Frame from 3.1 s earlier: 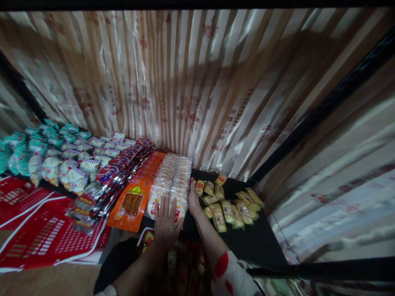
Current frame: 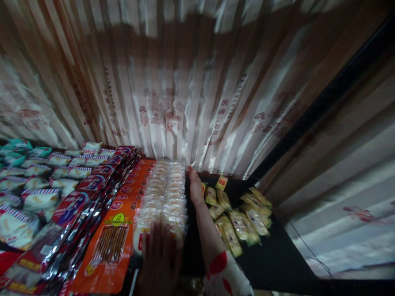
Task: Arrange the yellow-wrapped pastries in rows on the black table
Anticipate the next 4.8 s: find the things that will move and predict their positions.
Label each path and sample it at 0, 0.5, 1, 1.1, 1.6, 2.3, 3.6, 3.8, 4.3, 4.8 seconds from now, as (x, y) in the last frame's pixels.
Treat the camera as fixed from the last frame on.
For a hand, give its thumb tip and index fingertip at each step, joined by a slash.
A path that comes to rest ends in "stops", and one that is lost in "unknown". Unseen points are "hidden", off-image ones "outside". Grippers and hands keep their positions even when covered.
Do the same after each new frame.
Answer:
yellow-wrapped pastry: (203, 189) (203, 189) (197, 199) (197, 201) (196, 199) (199, 191) (188, 170) stops
left hand: (172, 247)/(169, 226) (170, 250)/(166, 233) (184, 251)/(190, 233) (192, 241)/(199, 224) (201, 216)/(199, 203) (202, 196)/(201, 187) (196, 175)/(195, 171) (196, 175)/(194, 172) (197, 178)/(197, 176) (200, 177)/(197, 173)
right hand: (193, 171)/(188, 167) (199, 205)/(199, 191) (203, 208)/(198, 202) (205, 205)/(200, 205) (204, 202)/(200, 200) (206, 195)/(198, 188) (194, 175)/(190, 174) (194, 174)/(190, 174) (215, 179)/(216, 177) (217, 181)/(224, 176)

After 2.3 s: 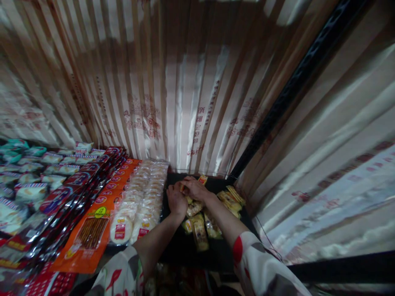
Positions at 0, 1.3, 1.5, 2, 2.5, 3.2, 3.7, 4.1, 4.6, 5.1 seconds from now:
yellow-wrapped pastry: (180, 188) (173, 169) (172, 168) (173, 168) (173, 168) (173, 168) (172, 169) (171, 167) stops
yellow-wrapped pastry: (202, 180) (202, 180) (202, 180) (197, 180) (200, 183) (190, 176) (179, 172) (172, 172) stops
left hand: (179, 192)/(179, 184) (178, 173)/(178, 170) (178, 173)/(178, 171) (179, 176)/(179, 174) (181, 175)/(180, 171) (180, 175)/(179, 173) (180, 177)/(176, 172) (177, 180)/(174, 176) (175, 179)/(175, 175) (173, 178)/(174, 174)
right hand: (185, 191)/(178, 185) (178, 173)/(174, 173) (178, 173)/(175, 173) (194, 177)/(197, 175) (198, 179)/(205, 175) (191, 173)/(191, 171) (179, 173)/(179, 170) (174, 172)/(175, 170) stops

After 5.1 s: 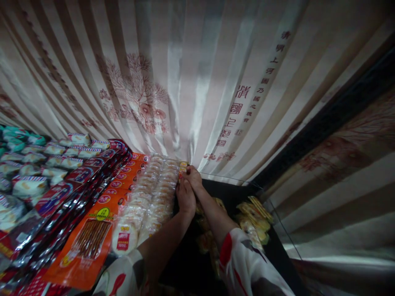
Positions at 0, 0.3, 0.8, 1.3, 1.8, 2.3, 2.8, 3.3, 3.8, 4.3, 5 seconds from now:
yellow-wrapped pastry: (203, 206) (203, 206) (203, 206) (203, 206) (203, 202) (199, 181) (189, 178) (185, 173) (184, 174) stops
right hand: (184, 172)/(186, 169) (184, 172)/(186, 170) (190, 176)/(190, 172) (205, 208)/(194, 202) (197, 199)/(191, 194) (201, 182)/(197, 179) (187, 185)/(187, 183) (188, 183)/(187, 180) (185, 180)/(186, 175) (184, 179)/(183, 175) (183, 178)/(182, 173)

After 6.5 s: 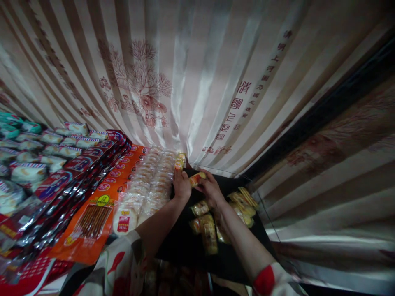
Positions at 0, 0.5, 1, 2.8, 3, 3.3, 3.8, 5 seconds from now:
yellow-wrapped pastry: (197, 178) (196, 185) (194, 176) (180, 167) (179, 166) (179, 166) (179, 167) (181, 169)
left hand: (183, 173)/(182, 168) (186, 173)/(182, 169) (188, 175)/(183, 168) (189, 178)/(187, 169) unknown
right hand: (200, 180)/(202, 169) (193, 186)/(194, 185) (196, 184)/(197, 181) unknown

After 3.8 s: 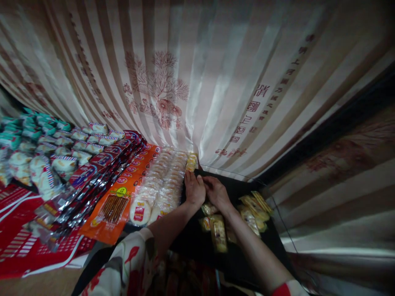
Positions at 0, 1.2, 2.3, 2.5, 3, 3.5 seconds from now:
yellow-wrapped pastry: (209, 209) (211, 209) (204, 182) (201, 192) hidden hidden
right hand: (205, 184)/(201, 179) (213, 211)/(206, 204) (203, 188)/(204, 184) (197, 192)/(197, 186) (195, 186)/(194, 182) (193, 181)/(191, 179)

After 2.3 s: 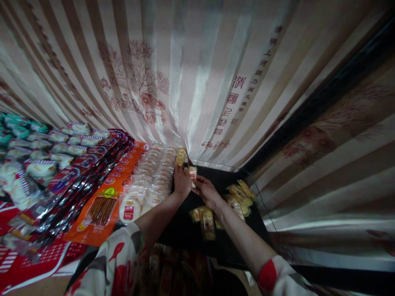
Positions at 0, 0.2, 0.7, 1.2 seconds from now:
yellow-wrapped pastry: (193, 174) (190, 184) hidden hidden
right hand: (192, 181)/(192, 177) (186, 185)/(186, 179) (184, 179)/(183, 176) (181, 175)/(180, 173)

